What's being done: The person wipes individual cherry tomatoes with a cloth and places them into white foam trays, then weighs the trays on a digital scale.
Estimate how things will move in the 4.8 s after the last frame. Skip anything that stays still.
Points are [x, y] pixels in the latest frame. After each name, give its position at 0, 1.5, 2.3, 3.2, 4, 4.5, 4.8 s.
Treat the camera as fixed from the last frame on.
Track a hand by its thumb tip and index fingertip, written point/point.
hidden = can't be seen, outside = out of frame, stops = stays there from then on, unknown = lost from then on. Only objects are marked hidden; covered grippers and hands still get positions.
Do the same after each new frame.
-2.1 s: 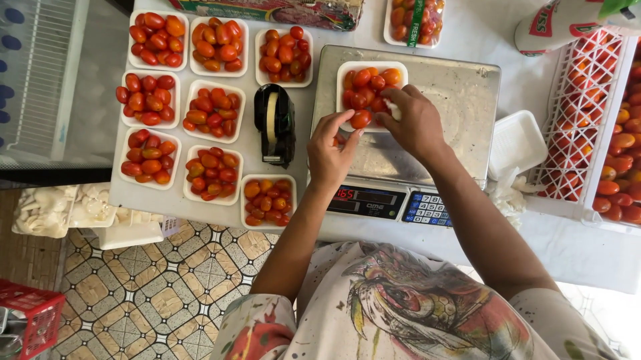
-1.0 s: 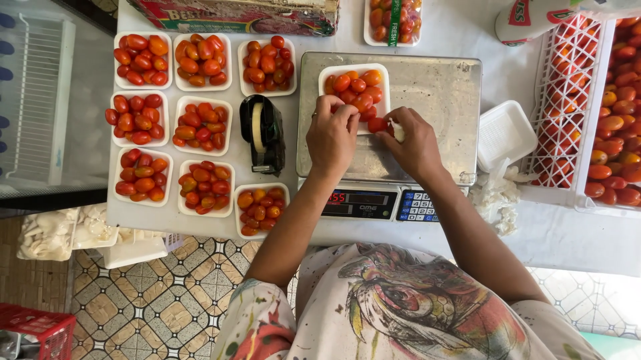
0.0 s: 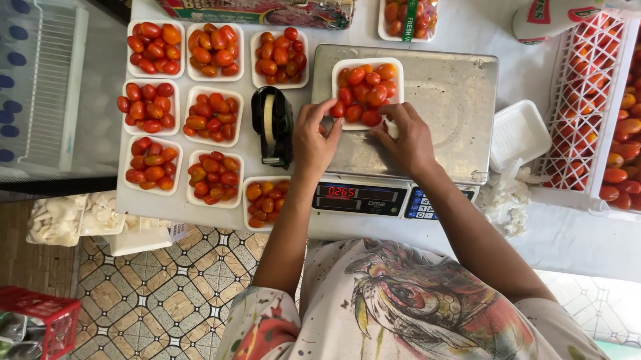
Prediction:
crumpled white cloth: [392, 127] [454, 123] [432, 120] [451, 116] [434, 120] [424, 86] [431, 71]
small orange cherry tomato: hidden [432, 114] [414, 112] [393, 116] stops
large oval cherry tomato: hidden [284, 122] [296, 113] [289, 111] [332, 100] [405, 72] [409, 60]
left hand: [340, 120]/[334, 99] [300, 99]/[299, 105] [312, 105]/[307, 90] [303, 97]/[300, 85] [344, 107]/[333, 92] [367, 77]/[372, 68] [346, 92]/[341, 91]
right hand: [368, 130]/[380, 114] [429, 122]/[437, 106] [411, 123]/[421, 112] [423, 106]/[442, 91] [414, 113]/[421, 98] [400, 83]/[404, 65] [406, 74]/[417, 56]

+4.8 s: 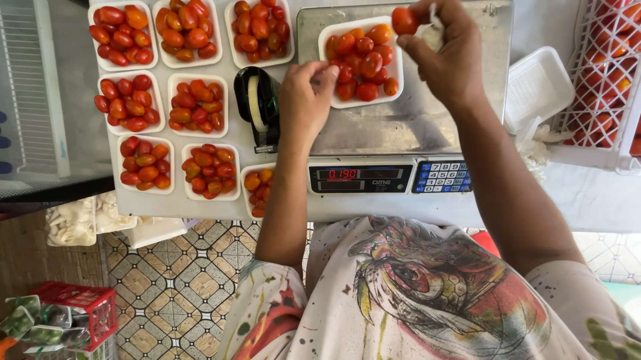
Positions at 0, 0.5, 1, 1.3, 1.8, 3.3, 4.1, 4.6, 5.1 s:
crumpled white cloth: [431, 32] [415, 61] [405, 86] [392, 90] [414, 82] outside [628, 199] [600, 213] outside
large oval cherry tomato: [405, 21] [390, 53] [379, 79] [366, 82] [361, 83] [361, 83] hidden hidden hidden
red cherry tomato: hidden hidden hidden hidden hidden hidden [540, 146] outside hidden
left hand: [334, 67]/[329, 65] [350, 77]/[343, 70] [338, 76]/[333, 55] [360, 92]/[361, 66] [359, 95]/[353, 64] [371, 33]/[360, 19] [538, 144]/[557, 121] outside outside
right hand: [402, 39]/[413, 15] [390, 68]/[398, 43] [383, 91]/[392, 74] [372, 92]/[377, 72] [396, 81]/[397, 53] outside [561, 143]/[545, 139] [607, 215]/[591, 203] outside

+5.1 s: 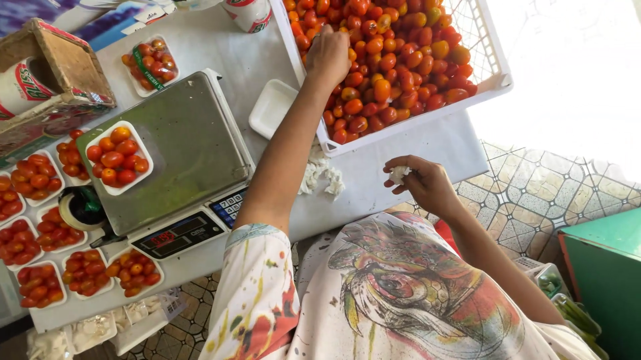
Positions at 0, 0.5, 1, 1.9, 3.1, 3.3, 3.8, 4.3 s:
crumpled white cloth: [399, 174] [460, 104] [462, 74] [494, 78] [432, 60] [451, 57] [458, 68] [443, 33]
orange oval cherry tomato: hidden [370, 65] [343, 37] hidden hidden hidden hidden hidden
red cherry tomato: hidden hidden hidden [377, 28] [410, 94] [359, 70] hidden hidden
left hand: [345, 59]/[343, 49] [359, 74]/[380, 43] [343, 41]/[341, 25] [372, 23]/[370, 30] [410, 100]/[412, 82] [366, 80]/[367, 61] [369, 42]/[371, 35] [411, 65]/[409, 40]
right hand: [406, 173]/[387, 171] [458, 116]/[452, 94] [464, 62]/[457, 62] [497, 65]/[488, 68] [425, 61]/[415, 55] [442, 58]/[433, 55] [455, 67]/[445, 63] [431, 25]/[420, 10]

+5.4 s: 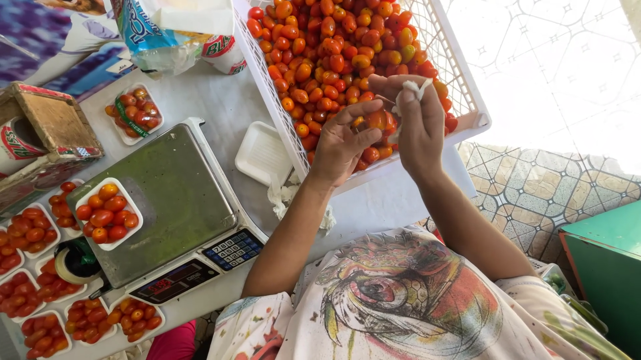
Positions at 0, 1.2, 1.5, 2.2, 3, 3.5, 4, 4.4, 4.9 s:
crumpled white cloth: [413, 92] [387, 112] [378, 134] [418, 127] [370, 123] [379, 131] [358, 140] [301, 161] [213, 204]
small red cherry tomato: [376, 121] [369, 135] [362, 128] hidden hidden hidden hidden hidden [230, 230]
orange-red cherry tomato: hidden hidden hidden hidden [352, 138] [346, 145] [340, 154] [305, 180] [216, 238]
left hand: [382, 131]/[379, 101] [371, 145]/[368, 118] [364, 135]/[357, 116] [367, 67]/[366, 71] [375, 138]/[375, 128] [367, 147]/[364, 127] [335, 159]/[338, 140] [298, 186]/[303, 169] [240, 239]/[227, 220]
right hand: [404, 89]/[384, 76] [376, 108]/[356, 97] [374, 133]/[362, 137] [416, 127]/[402, 118] [367, 124]/[357, 114] [373, 127]/[355, 111] [356, 134]/[340, 122] [297, 158]/[282, 147] [210, 203]/[199, 202]

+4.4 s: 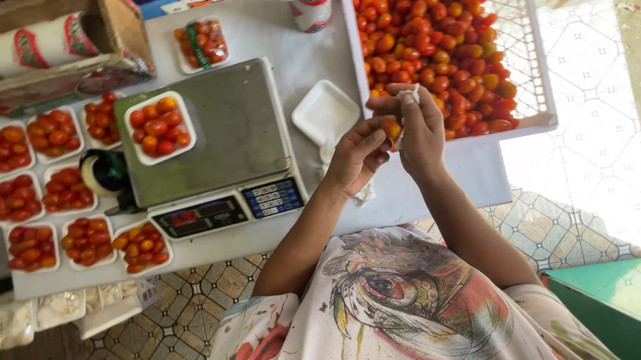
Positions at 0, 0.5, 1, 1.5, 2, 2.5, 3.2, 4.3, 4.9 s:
crumpled white cloth: [408, 101] [293, 132] [252, 149] [222, 176] [168, 105] [158, 103] hidden [234, 200] [196, 118]
small red cherry tomato: hidden [301, 163] [259, 201] [209, 187] [155, 113] [149, 116] hidden hidden hidden
orange-red cherry tomato: [391, 129] [264, 175] [209, 190] [155, 204] hidden hidden [38, 224] [198, 213] [165, 126]
left hand: [384, 132]/[390, 119] [310, 172]/[301, 152] [265, 210]/[248, 193] [207, 196]/[196, 186] [127, 183]/[145, 185] [93, 197]/[103, 194] [55, 220]/[45, 215] [206, 230]/[206, 219] [180, 246]/[181, 235]
right hand: [406, 96]/[392, 85] [291, 130]/[279, 127] [250, 142]/[242, 141] [210, 187]/[211, 177] [154, 115]/[158, 106] [150, 115]/[149, 107] [255, 42]/[263, 57] [220, 215]/[217, 199] [183, 127]/[188, 124]

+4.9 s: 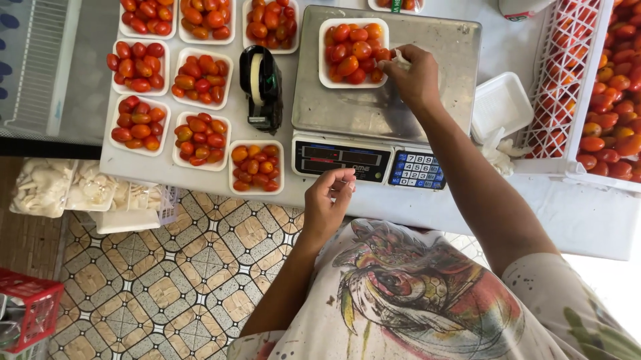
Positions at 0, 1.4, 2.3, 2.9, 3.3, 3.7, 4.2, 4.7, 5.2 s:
crumpled white cloth: [400, 60] [395, 76] [426, 68] [400, 68] [404, 64] [407, 66] [412, 61] [433, 50] [414, 58]
orange-red cherry tomato: [382, 55] [382, 59] [382, 59] [381, 61] [384, 62] [379, 75] stops
left hand: [351, 185]/[353, 173] [384, 210]/[383, 202] [382, 198]/[381, 191] [382, 206]/[378, 199] stops
right hand: [380, 64]/[385, 62] [380, 83]/[398, 69] [404, 71]/[408, 67] [376, 76]/[395, 56] [387, 71]/[390, 66] [387, 70]/[385, 70] [390, 60]/[400, 65] [412, 51]/[417, 55] [407, 68]/[399, 53]

